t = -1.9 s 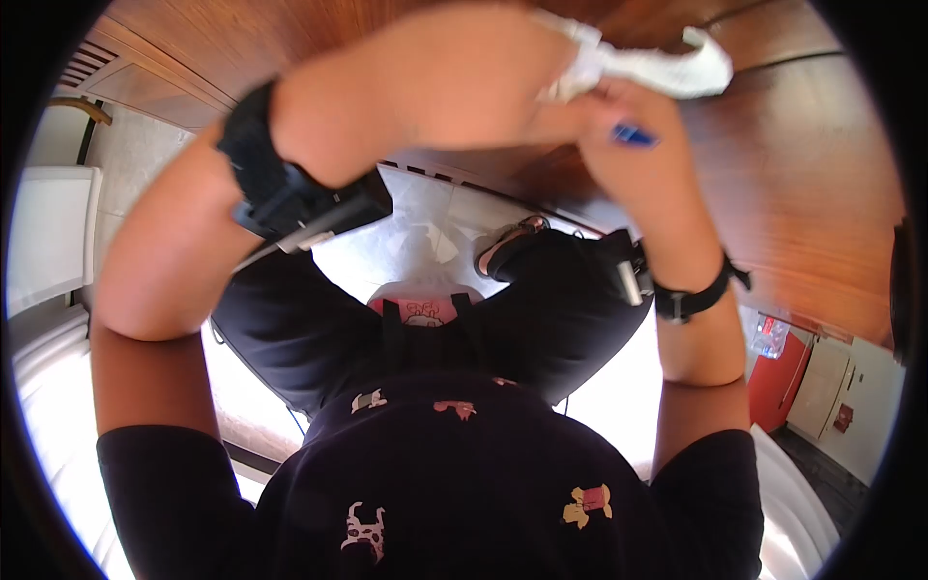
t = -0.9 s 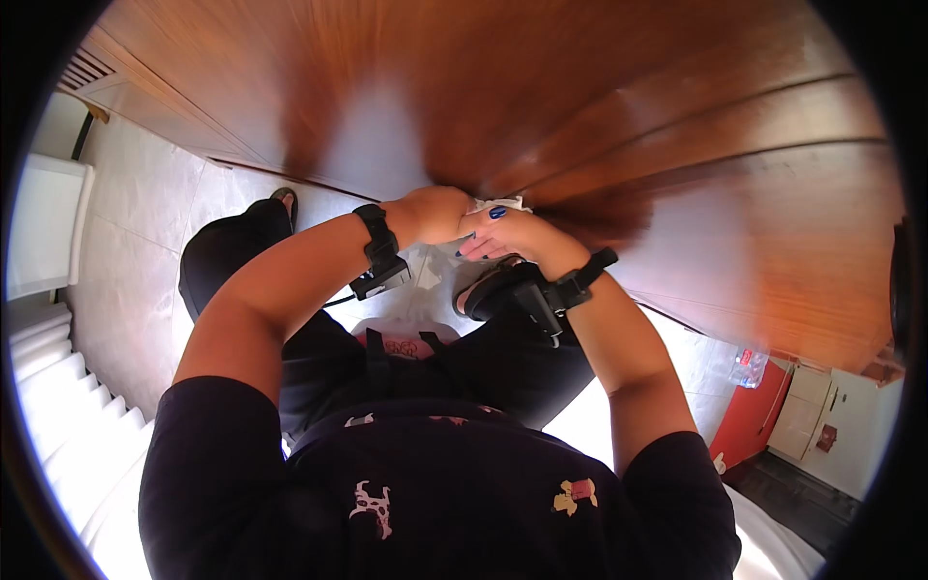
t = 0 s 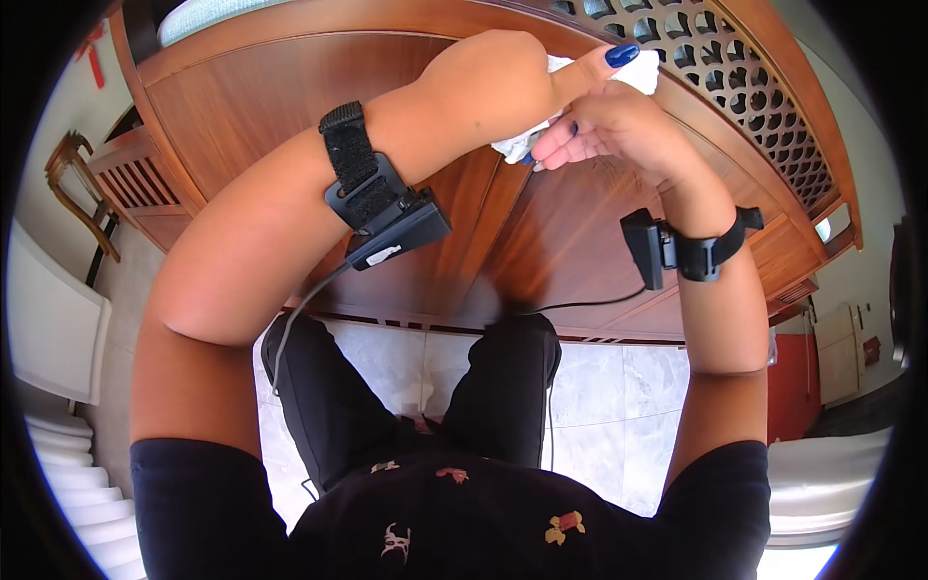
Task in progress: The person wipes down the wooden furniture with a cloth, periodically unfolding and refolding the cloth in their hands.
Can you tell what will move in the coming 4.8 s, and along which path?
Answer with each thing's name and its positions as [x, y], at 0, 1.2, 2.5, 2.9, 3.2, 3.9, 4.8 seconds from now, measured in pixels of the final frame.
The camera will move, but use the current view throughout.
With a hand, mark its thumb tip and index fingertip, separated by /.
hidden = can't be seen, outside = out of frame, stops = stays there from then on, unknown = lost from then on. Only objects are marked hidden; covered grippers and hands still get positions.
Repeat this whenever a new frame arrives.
white cleaning cloth: [568, 90] [413, 193] [238, 229] [362, 257] [436, 277] [309, 270] [382, 296]
left hand: [618, 68]/[535, 113] [399, 213]/[411, 239] [230, 241]/[265, 251] [363, 257]/[377, 290] [442, 280]/[453, 298] [307, 274]/[319, 298] [388, 293]/[395, 313]
right hand: [572, 112]/[538, 121] [415, 245]/[414, 251] [249, 257]/[255, 257] [374, 282]/[375, 280] [433, 293]/[433, 293] [303, 283]/[317, 300] [386, 301]/[394, 310]

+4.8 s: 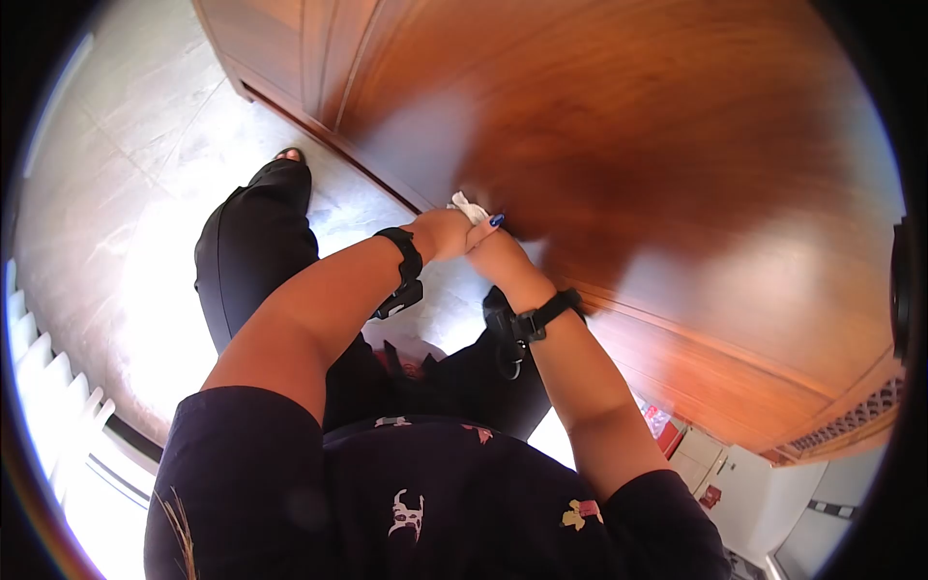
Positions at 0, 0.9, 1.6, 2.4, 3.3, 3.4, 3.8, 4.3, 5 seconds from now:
white cleaning cloth: [471, 212] [375, 35] [645, 238] outside [764, 327] [784, 345] [787, 148] [667, 5] [792, 389]
left hand: [493, 226]/[469, 238] [366, 61]/[369, 88] [635, 292]/[613, 270] [472, 11]/[452, 35] [741, 390]/[721, 335] [760, 402]/[742, 350] [799, 225]/[740, 195] [701, 98]/[615, 60] [770, 424]/[766, 382]
right hand: [474, 224]/[468, 231] [344, 73]/[361, 107] [612, 276]/[611, 270] [426, 56]/[421, 59] [732, 330]/[715, 328] [747, 341]/[730, 338] [678, 149]/[653, 131] [554, 75]/[518, 33] [767, 373]/[755, 363]

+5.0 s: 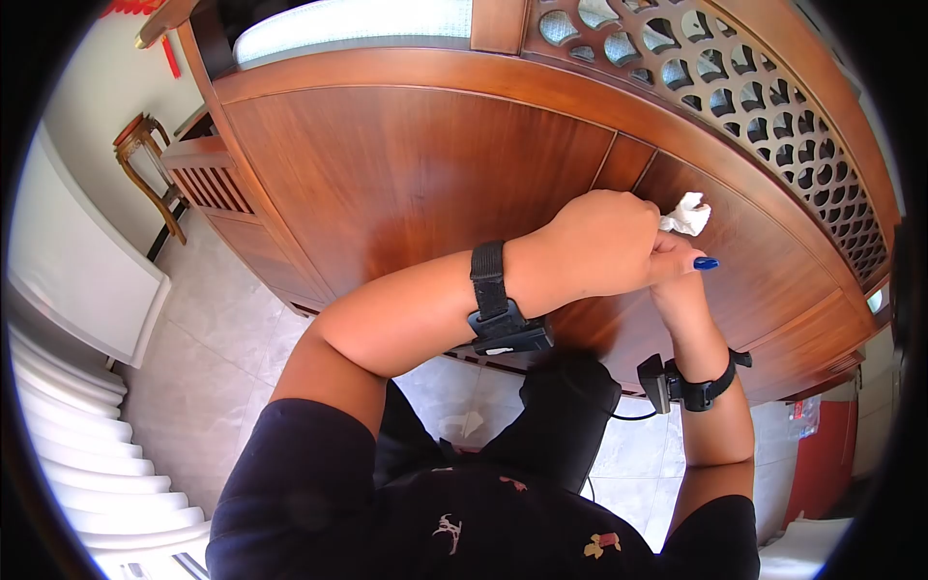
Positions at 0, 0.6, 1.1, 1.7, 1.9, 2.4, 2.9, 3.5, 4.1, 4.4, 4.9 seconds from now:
white cleaning cloth: [684, 217] [397, 97] [401, 86] [452, 72] [359, 90] [427, 197] [557, 264] stops
left hand: [684, 271]/[628, 248] [364, 128]/[348, 144] [366, 127]/[352, 129] [424, 106]/[406, 117] [300, 112]/[306, 130] [433, 218]/[418, 192] [579, 254]/[552, 234] [582, 251]/[554, 234] [582, 246]/[557, 230] [584, 246]/[564, 236] [579, 241]/[558, 231]
right hand: [634, 241]/[616, 249] [346, 167]/[345, 169] [335, 158]/[329, 148] [384, 141]/[383, 136] [307, 151]/[304, 151] outside [641, 556]/[692, 517] [610, 572]/[688, 544] [621, 565]/[702, 534] [626, 555]/[691, 522] [637, 552]/[673, 515]

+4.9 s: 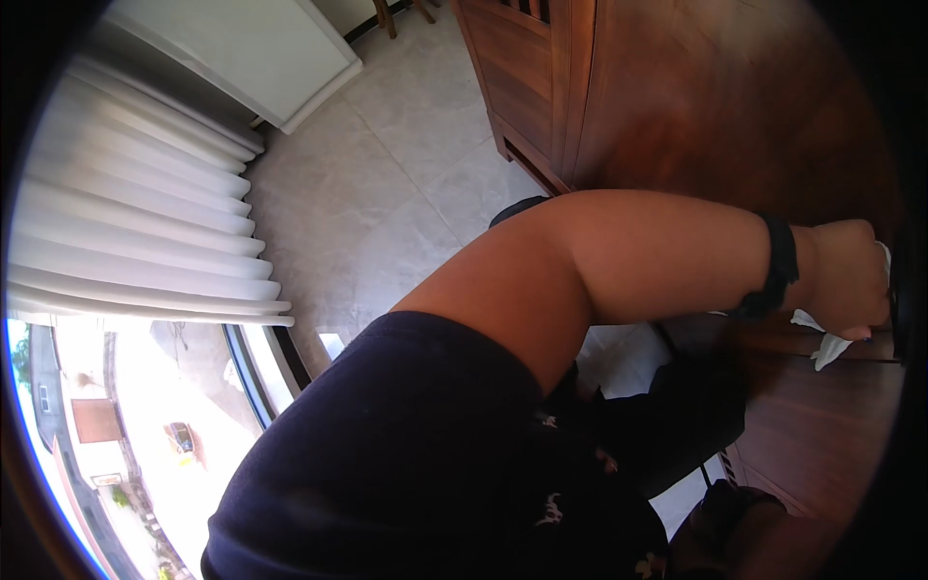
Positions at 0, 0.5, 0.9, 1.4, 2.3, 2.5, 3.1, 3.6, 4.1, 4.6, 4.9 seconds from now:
white cleaning cloth: [831, 341] [834, 340] [833, 341] [833, 341] [886, 261] [885, 254] [886, 254] [858, 247] [864, 211] hidden hidden
left hand: [862, 337]/[851, 304] [862, 337]/[855, 307] [863, 338]/[853, 311] [861, 333]/[849, 307] [866, 333]/[863, 304] [867, 326]/[863, 299] [867, 322]/[862, 300] [854, 258]/[846, 239] unknown

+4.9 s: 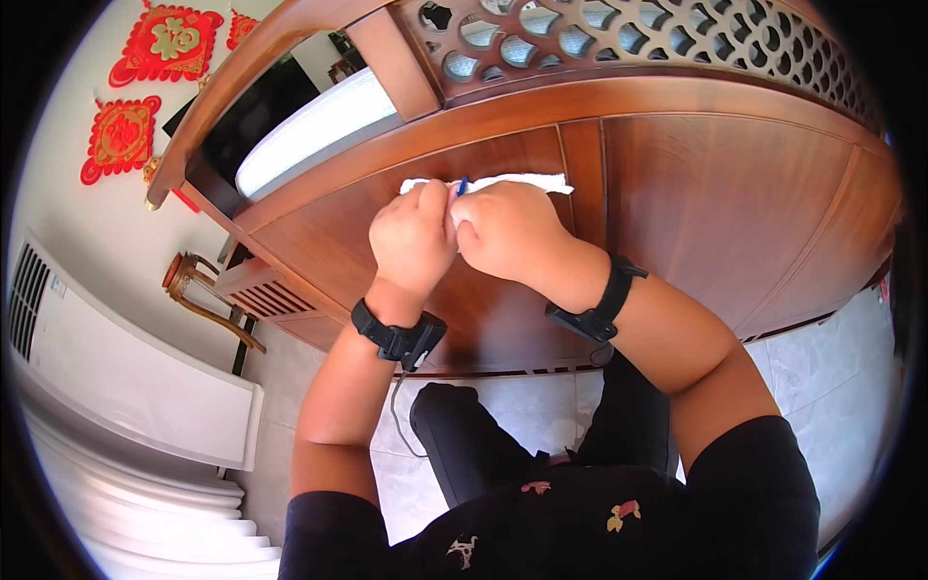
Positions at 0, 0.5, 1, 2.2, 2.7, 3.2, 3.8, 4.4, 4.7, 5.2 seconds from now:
white cleaning cloth: [486, 183] [561, 177] [540, 183] [539, 89] [473, 144] [317, 234] [445, 284] [608, 297] [605, 311] [601, 328]
left hand: [454, 192]/[439, 203] [576, 242]/[545, 241] [552, 216]/[536, 234] [516, 116]/[484, 191] [474, 163]/[444, 188] [272, 224]/[296, 241] [428, 288]/[442, 305] [591, 313]/[576, 332] [591, 323]/[573, 342] [580, 331]/[569, 354]
right hand: [461, 220]/[472, 227] [573, 192]/[572, 195] [558, 179]/[556, 185] [491, 174]/[505, 170] [450, 175]/[464, 158] [273, 250]/[285, 249] [433, 305]/[439, 303] [589, 318]/[589, 319] [588, 330]/[587, 329] [578, 343]/[579, 347]

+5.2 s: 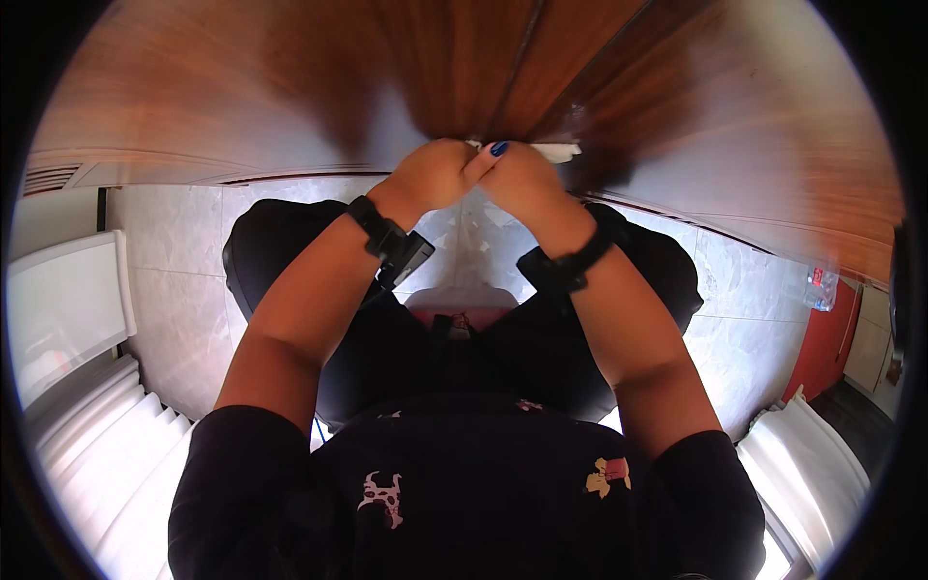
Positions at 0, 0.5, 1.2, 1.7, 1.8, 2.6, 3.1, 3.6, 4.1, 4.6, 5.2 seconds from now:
white cleaning cloth: [534, 149] [504, 124] [525, 142] [510, 120] [507, 120] [507, 125] [510, 145] [526, 159] [546, 172] [511, 184] [516, 177]
left hand: [501, 148]/[471, 175] [487, 144]/[476, 155] [489, 158]/[472, 167] [490, 141]/[482, 141] [490, 141]/[482, 142] [457, 91]/[503, 153] [500, 141]/[498, 155] [491, 96]/[522, 150] [510, 151]/[500, 166] [500, 162]/[455, 202] [482, 160]/[486, 174]
right hand: [489, 161]/[489, 166] [505, 155]/[497, 150] [489, 165]/[488, 163] [533, 143]/[519, 144] [530, 140]/[516, 141] [537, 143]/[522, 145] [543, 111]/[522, 177] [542, 167]/[551, 190] [560, 176]/[556, 175] [517, 222]/[513, 211] [548, 185]/[536, 178]

